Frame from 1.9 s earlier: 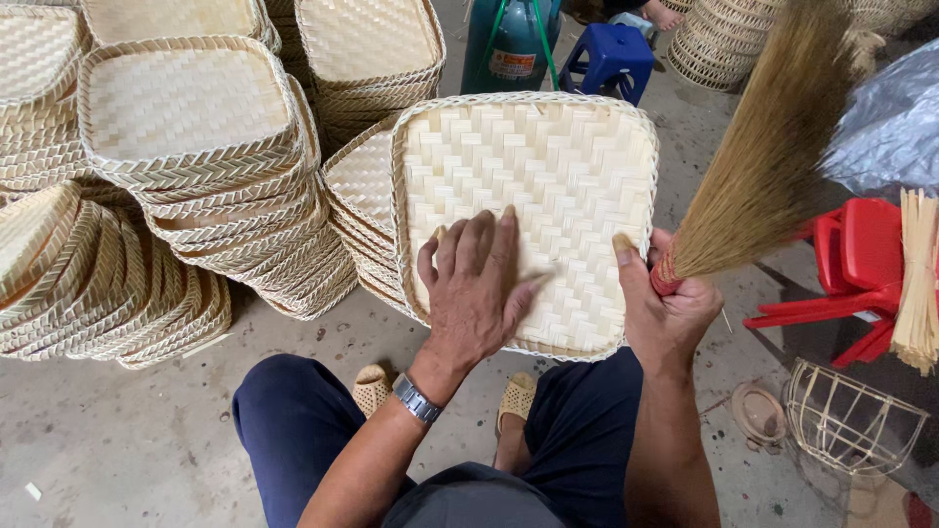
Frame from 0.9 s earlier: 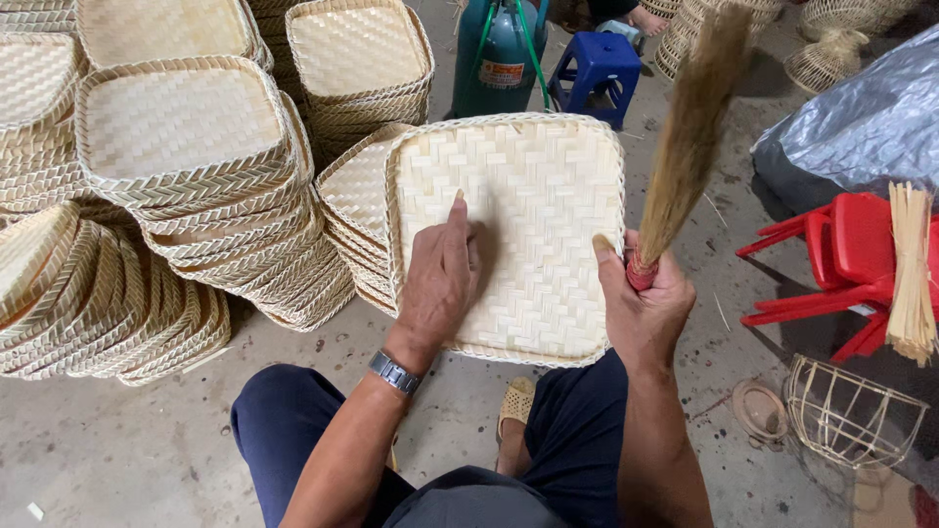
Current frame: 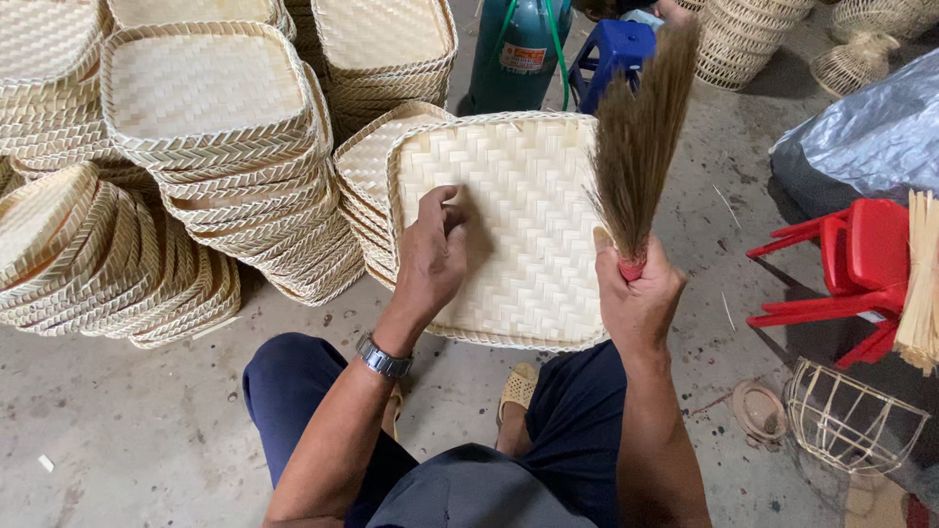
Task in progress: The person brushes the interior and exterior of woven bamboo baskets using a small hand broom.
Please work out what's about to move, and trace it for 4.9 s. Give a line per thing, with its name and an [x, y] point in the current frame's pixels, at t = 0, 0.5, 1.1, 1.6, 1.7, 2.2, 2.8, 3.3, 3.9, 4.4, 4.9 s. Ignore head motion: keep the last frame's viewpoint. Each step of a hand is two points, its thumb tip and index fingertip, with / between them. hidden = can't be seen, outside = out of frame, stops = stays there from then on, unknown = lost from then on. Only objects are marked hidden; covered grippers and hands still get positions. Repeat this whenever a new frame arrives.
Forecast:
small straw hand broom with red handle: [640, 164] [715, 136] [773, 133] [766, 141] [754, 142] [734, 135] [732, 148] [741, 143] [632, 180] [711, 265] [677, 348]
square woven bamboo basket: [502, 230] [544, 207] [531, 206] [528, 206] [526, 203] [516, 204] [520, 210] [557, 194] [540, 229] [619, 282] [606, 355]
left hand: [460, 228]/[452, 187] [428, 227]/[428, 200] [442, 233]/[397, 181] [484, 192]/[486, 140] [511, 203]/[508, 154] [569, 256]/[585, 203] [566, 241]/[581, 189] [512, 264]/[520, 241] [458, 213]/[459, 198] [547, 267]/[530, 242] [447, 439]/[438, 418]
right hand: [603, 237]/[615, 231] [628, 224]/[637, 225] [644, 217]/[653, 207] [640, 221]/[651, 210] [641, 219]/[654, 212] [629, 221]/[639, 212] [624, 226]/[638, 219] [647, 215]/[655, 213] [627, 238]/[643, 240] [681, 302]/[685, 316] [655, 373]/[660, 385]

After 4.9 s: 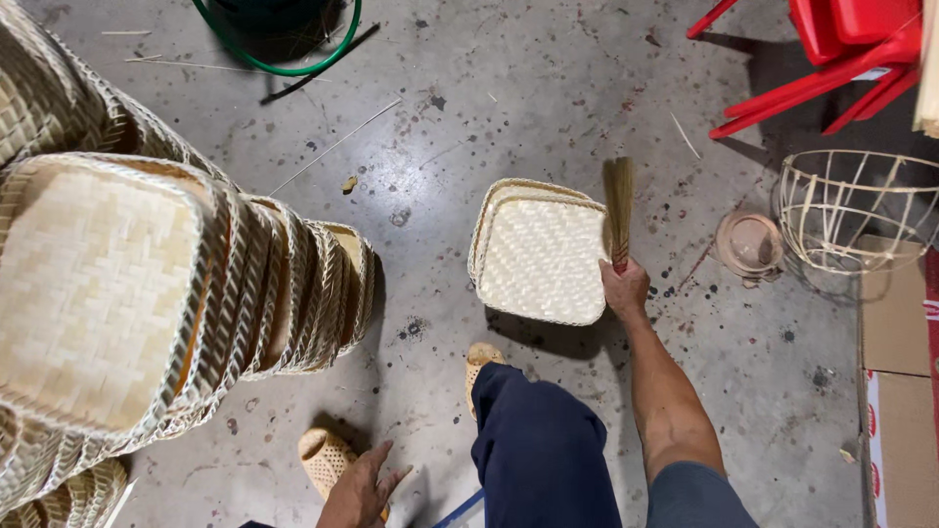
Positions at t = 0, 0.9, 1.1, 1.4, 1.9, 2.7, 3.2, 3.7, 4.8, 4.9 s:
small straw hand broom with red handle: [618, 217] [634, 209] [570, 179] [211, 104] [48, 119] [9, 299] [219, 293] [209, 253] outside [67, 350]
square woven bamboo basket: [543, 258] [516, 247] stops
square woven bamboo basket: [91, 290] [91, 290] [91, 290] [91, 290] [69, 275] outside outside outside [103, 382] [115, 348]
left hand: [399, 471]/[384, 444] [348, 452]/[340, 417] [160, 429]/[132, 401] [52, 384]/outside [94, 372]/[52, 376] outside outside outside outside outside
right hand: [601, 260]/[611, 269] [605, 253]/[619, 264] [564, 236]/[581, 236] [303, 193]/[330, 169] [175, 177]/[191, 166] [187, 350]/[182, 279] [323, 332]/[313, 329] [312, 320]/[315, 300] [173, 462]/[105, 438] [240, 364]/[253, 366]

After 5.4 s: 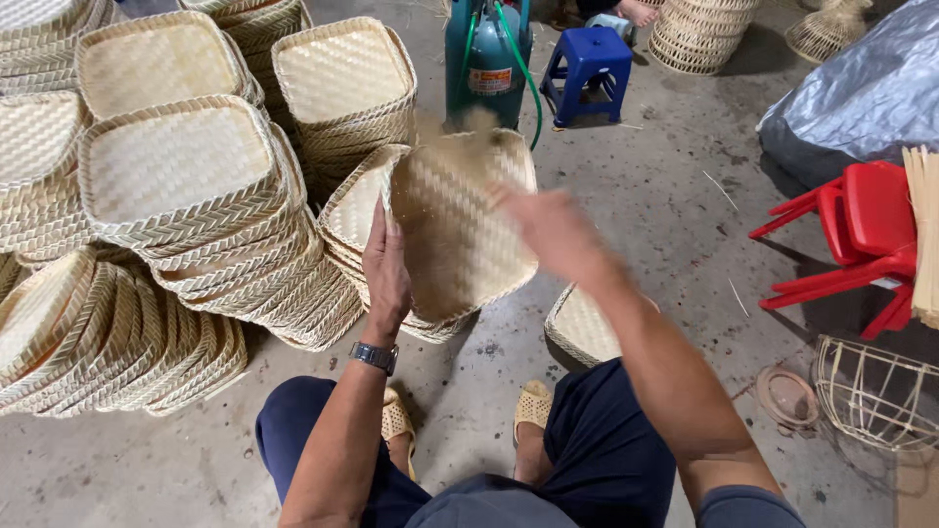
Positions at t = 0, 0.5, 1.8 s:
small straw hand broom with red handle: [472, 161] [488, 163] [546, 160]
square woven bamboo basket: [459, 224] [427, 226] [484, 305]
left hand: [387, 218]/[378, 193] [360, 231]/[350, 199] [379, 246]/[395, 229]
right hand: [524, 227]/[512, 224] [556, 229]/[532, 204] [551, 243]/[568, 245]

